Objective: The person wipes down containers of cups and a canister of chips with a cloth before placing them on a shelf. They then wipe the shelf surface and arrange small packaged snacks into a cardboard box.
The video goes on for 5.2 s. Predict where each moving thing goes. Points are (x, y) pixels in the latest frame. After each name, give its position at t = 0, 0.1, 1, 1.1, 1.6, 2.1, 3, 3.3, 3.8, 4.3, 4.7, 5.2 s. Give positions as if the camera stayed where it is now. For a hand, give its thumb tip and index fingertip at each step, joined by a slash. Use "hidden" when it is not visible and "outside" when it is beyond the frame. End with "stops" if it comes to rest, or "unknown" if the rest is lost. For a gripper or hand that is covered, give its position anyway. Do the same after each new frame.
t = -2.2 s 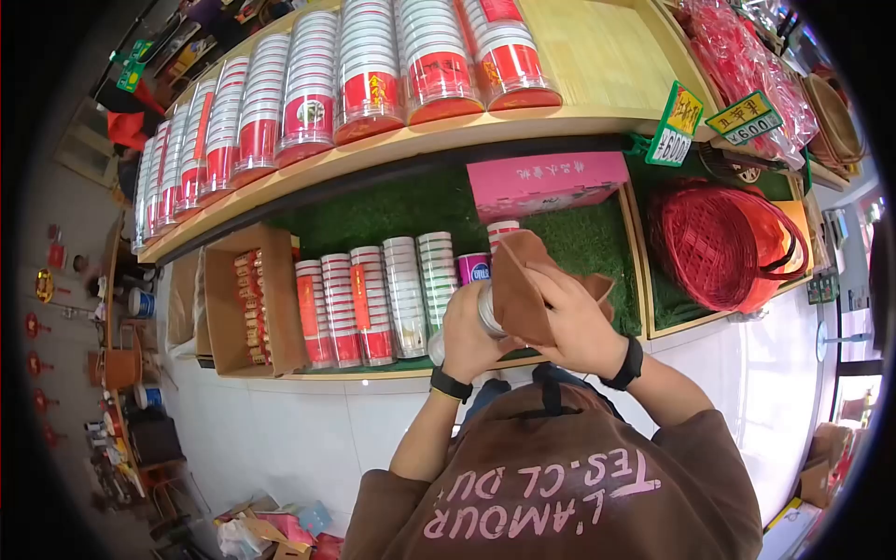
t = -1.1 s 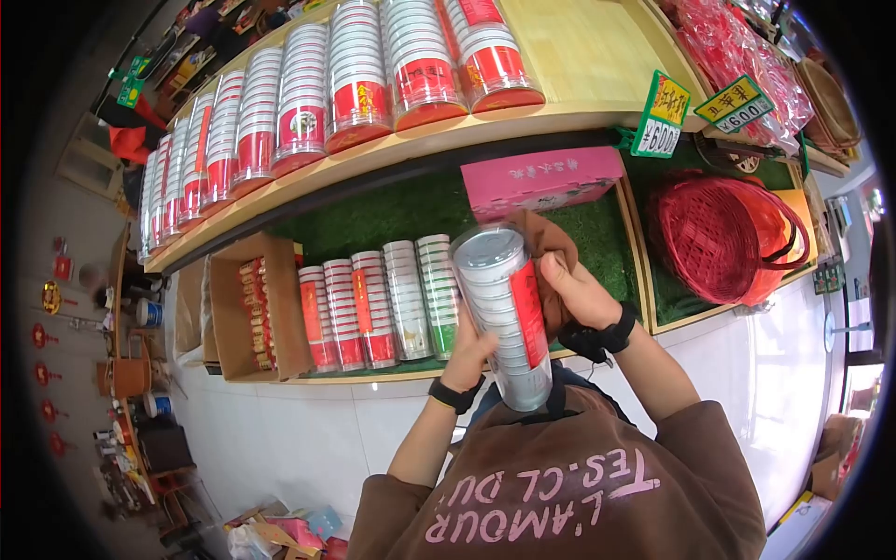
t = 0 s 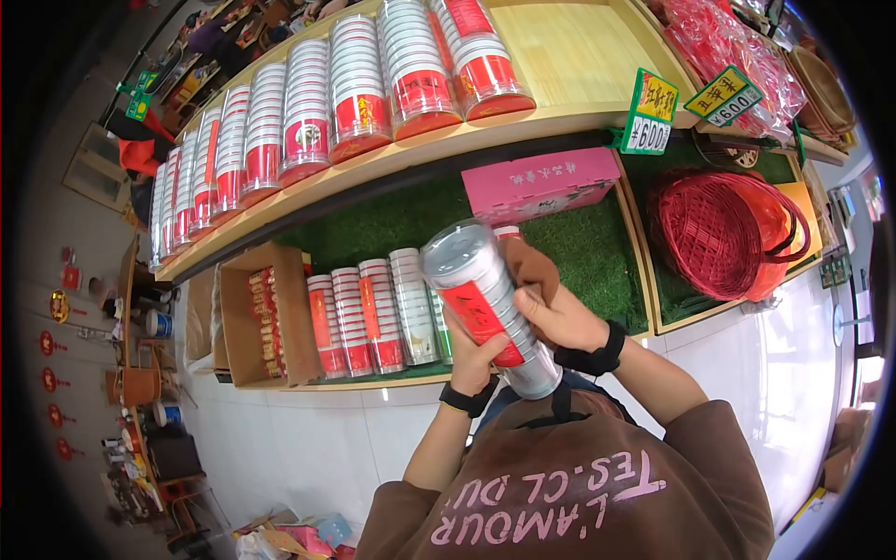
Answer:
brown cloth: (532, 269) (531, 288) (519, 254) (528, 282) (517, 337) (519, 313) (588, 186) (613, 71) (593, 50) (585, 41) (587, 56) (528, 219)
clear tube of white cups with red label: (490, 305) (481, 309) (490, 325) (479, 322) (408, 291) (412, 312) (469, 77) (527, 4) outside outside (522, 11) (544, 53)
left hand: (503, 332)/(463, 287) (476, 325)/(447, 288) (497, 388)/(499, 320) (491, 385)/(493, 314) (403, 320)/(409, 280) (386, 356)/(406, 274) (494, 53)/(469, 35) outside (562, 5)/outside (550, 11)/outside (568, 16)/(576, 42) (427, 226)/(453, 209)
right hand: (517, 293)/(503, 278) (519, 318)/(507, 298) (543, 261)/(481, 247) (531, 274)/(476, 261) (497, 381)/(496, 333) (538, 292)/(498, 295) (541, 219)/(556, 157) (562, 91)/(578, 57) (548, 60)/(564, 51) (543, 55)/(564, 39) (543, 77)/(555, 70) (514, 234)/(516, 203)

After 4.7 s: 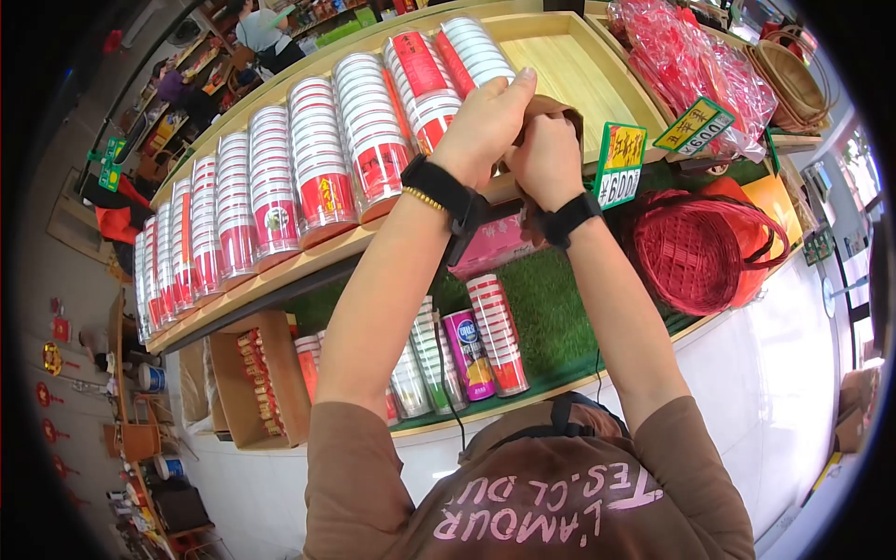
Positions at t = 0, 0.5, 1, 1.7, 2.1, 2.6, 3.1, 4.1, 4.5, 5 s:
brown cloth: (550, 112) (500, 292) (513, 315) (536, 325) (556, 286) (500, 364) (493, 384) (599, 319) (578, 374) (569, 349)
clear tube of white cups with red label: (479, 67) (506, 109) stops
clear tube of red-and-white striped cups: (497, 335) (497, 335) (491, 327) (505, 317) (515, 338) (465, 372) (474, 392) (547, 343) (523, 355) (507, 356)
left hand: (528, 77)/(537, 102) (402, 326)/(426, 300) (487, 334)/(481, 331) (521, 330)/(488, 311) (521, 372)/(484, 329) (483, 401)/(443, 362) (497, 416)/(463, 378) (578, 386)/(533, 335) (547, 397)/(519, 340) (543, 412)/(484, 348)
right hand: (505, 141)/(517, 131) (489, 307)/(487, 278) (506, 308)/(507, 299) (545, 321)/(531, 325) (561, 304)/(544, 295) (495, 398)/(496, 368) (486, 422)/(493, 360) (587, 351)/(563, 316) (579, 366)/(548, 344) (565, 367)/(537, 331)

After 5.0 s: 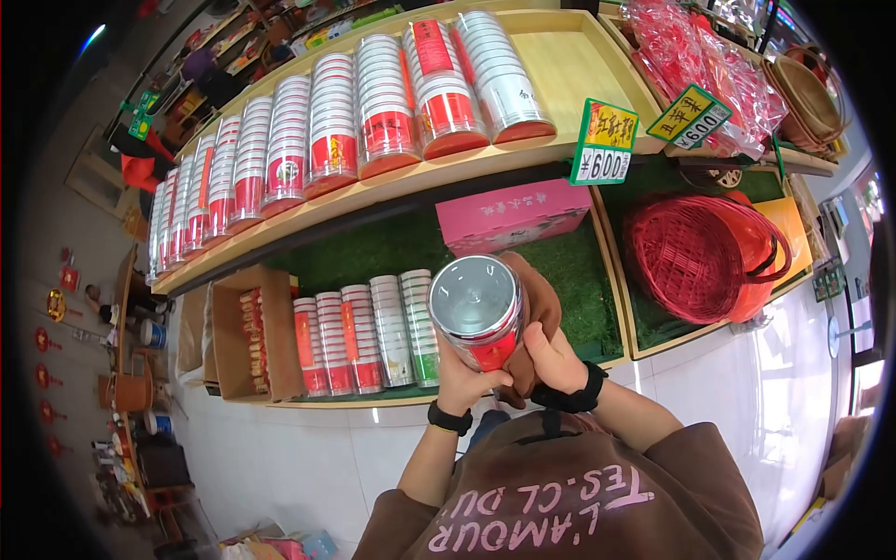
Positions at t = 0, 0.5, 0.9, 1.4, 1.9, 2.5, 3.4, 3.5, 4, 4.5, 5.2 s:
brown cloth: (538, 311) (526, 361) (539, 310) (536, 376) (543, 331) (555, 326) (525, 383) (528, 381) (584, 329) (657, 324) (658, 337)
clear tube of red-and-white striped cups: (480, 316) (480, 318) (478, 320) (430, 317) (421, 314) (421, 333) (417, 332) (420, 328) (472, 262) (498, 22) (561, 33)
left hand: (509, 377)/(461, 309) (471, 359)/(452, 302) (510, 391)/(487, 323) (430, 361)/(419, 307) (409, 342)/(411, 303) (402, 368)/(418, 314) (384, 364)/(412, 315) (383, 355)/(421, 307) (542, 343)/(473, 287) (522, 44)/(479, 20) (584, 21)/(525, 16)
right hand: (529, 325)/(509, 291) (526, 346)/(509, 312) (548, 321)/(519, 285) (539, 329)/(504, 339) (566, 313)/(517, 308) (604, 274)/(563, 275) (525, 380)/(492, 365) (530, 382)/(493, 355) (575, 361)/(580, 322) (668, 312)/(669, 292) (665, 335)/(663, 319)

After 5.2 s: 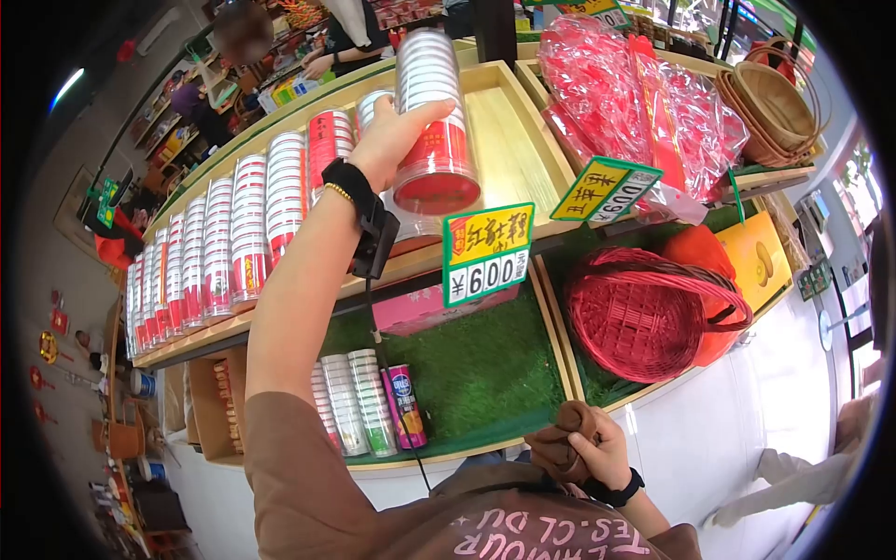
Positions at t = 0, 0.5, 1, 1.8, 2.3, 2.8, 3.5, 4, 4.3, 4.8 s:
brown cloth: (563, 440) (588, 444) (584, 448) (568, 456) (501, 461) (398, 449) (409, 402) (395, 415) (408, 409) (421, 431)
clear tube of red-and-white striped cups: (431, 123) (461, 142) (453, 141) (442, 172) stops
purple chip canister: (405, 406) (405, 406) (405, 406) (405, 406) (405, 406) (405, 406) (390, 416) (395, 422) (406, 423) (409, 439)
left hand: (451, 105)/(403, 103) (494, 143)/(469, 110) (485, 148)/(459, 106) (436, 138)/(424, 127) outside outside (405, 447)/(393, 422) (415, 432)/(402, 403) (428, 433)/(410, 404) (432, 469)/(416, 418)
right hand: (569, 438)/(571, 419) (596, 442)/(595, 420) (591, 444)/(589, 423) (572, 451)/(571, 431) (503, 450)/(496, 440) (399, 425)/(398, 417) (386, 381)/(398, 370) (401, 429)/(390, 413) (403, 424)/(407, 398) (418, 412)/(406, 401)

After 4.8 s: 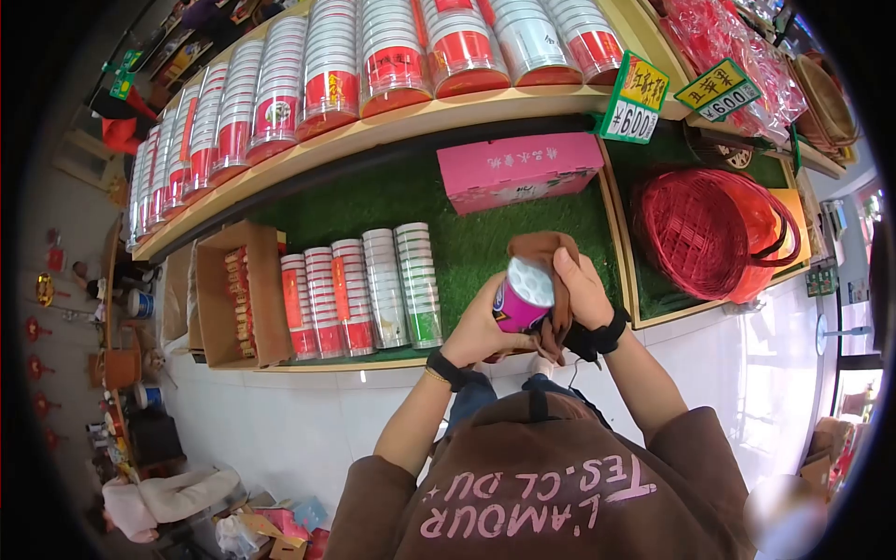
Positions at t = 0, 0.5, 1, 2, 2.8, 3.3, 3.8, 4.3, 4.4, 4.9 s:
brown cloth: (550, 280) (503, 311) (488, 281) (492, 266) (467, 307) (474, 287) (464, 325) (429, 320) (419, 320) (432, 365)
purple chip canister: (522, 297) (460, 284) (450, 273) (458, 286) (431, 280) (400, 285) (405, 335) (343, 315) (337, 311) (345, 324)
left hand: (536, 341)/(517, 279) (473, 297)/(453, 251) (470, 304)/(444, 258) (434, 292)/(435, 253) (437, 291)/(428, 267) (382, 307)/(413, 266) (458, 376)/(421, 303) (372, 343)/(352, 289) (354, 339)/(342, 288) (362, 374)/(351, 290)
right hand: (559, 250)/(528, 246) (491, 316)/(491, 269) (477, 270)/(470, 228) (482, 277)/(478, 231) (459, 331)/(468, 286) (494, 271)/(455, 267) (471, 277)/(435, 287) (429, 326)/(434, 295) (421, 342)/(423, 307) (435, 292)/(407, 297)

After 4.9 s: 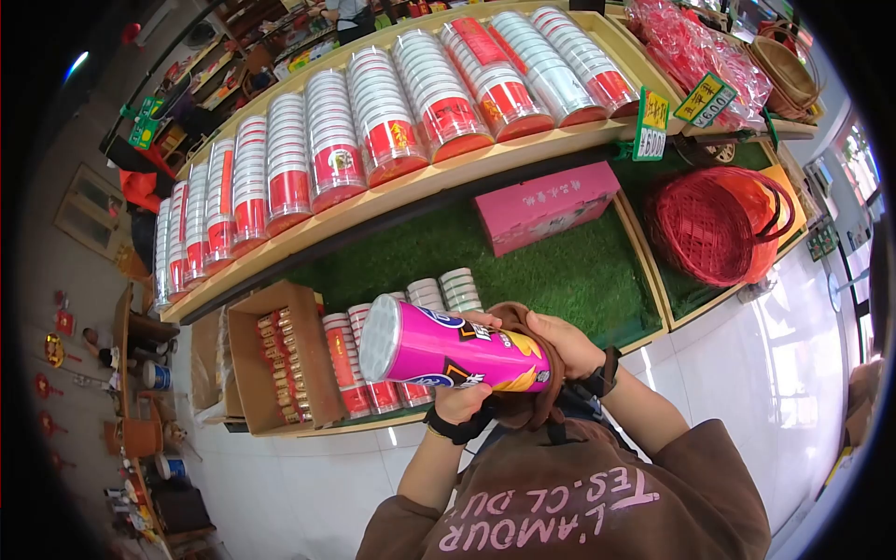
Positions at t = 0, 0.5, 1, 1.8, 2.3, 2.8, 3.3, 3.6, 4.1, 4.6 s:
brown cloth: (535, 378) (603, 319) (646, 298) (676, 284) (675, 279) (672, 276) (658, 287) (602, 294) (471, 296) (493, 304)
purple chip canister: (455, 350) (541, 275) (536, 49) (614, 39) (618, 59) (632, 72) (628, 68) (628, 68) (628, 68) hidden
clear tube of green-and-white cups: (461, 294) (461, 294) (461, 294) (461, 294) (461, 294) (461, 294) (461, 294) (461, 294) (461, 294) (470, 317)
left hand: (492, 388)/(462, 314) (610, 312)/(577, 232) (558, 8)/(553, 17) (646, 17)/outside (647, 42)/(622, 27) (658, 65)/(632, 51) (681, 4)/(655, 2) (559, 85)/(533, 72) (464, 347)/(450, 338) (496, 343)/(459, 326)
right hand: (531, 309)/(498, 322) (596, 260)/(565, 278) (646, 262)/(630, 279) (678, 255)/(661, 268) (677, 254)/(661, 264) (674, 251)/(658, 261) (661, 256)/(643, 268) (616, 260)/(591, 271) (462, 294)/(472, 274) (474, 308)/(491, 293)

